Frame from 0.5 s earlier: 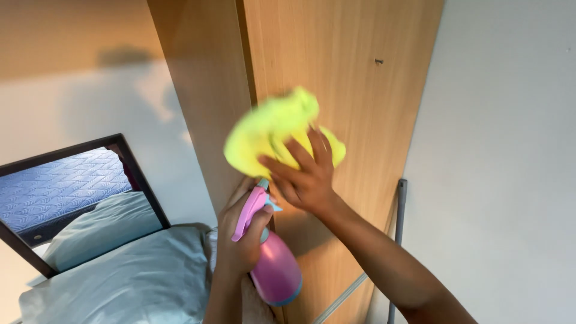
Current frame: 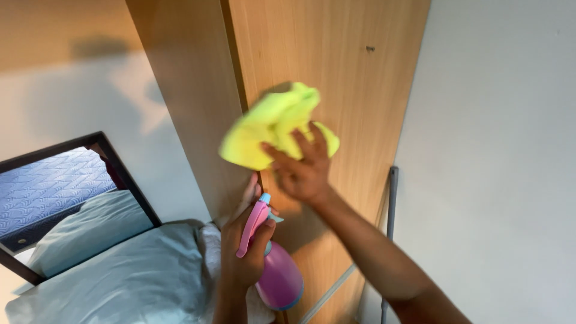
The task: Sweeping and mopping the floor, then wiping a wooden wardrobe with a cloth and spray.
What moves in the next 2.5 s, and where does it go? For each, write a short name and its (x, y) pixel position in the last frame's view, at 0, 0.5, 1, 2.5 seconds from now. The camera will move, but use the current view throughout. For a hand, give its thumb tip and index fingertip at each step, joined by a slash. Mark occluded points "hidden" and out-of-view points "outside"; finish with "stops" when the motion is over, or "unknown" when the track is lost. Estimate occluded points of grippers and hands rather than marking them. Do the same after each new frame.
yellow-green cleaning cloth: (277, 126) (354, 110) (403, 20) outside
pink spray bottle: (274, 261) (296, 269) (317, 252) (315, 235)
left hand: (266, 224)/(272, 208) (294, 235)/(296, 224) (314, 224)/(310, 212) (309, 213)/(300, 197)
right hand: (277, 148)/(270, 133) (342, 134)/(344, 116) (397, 30)/(401, 7) outside

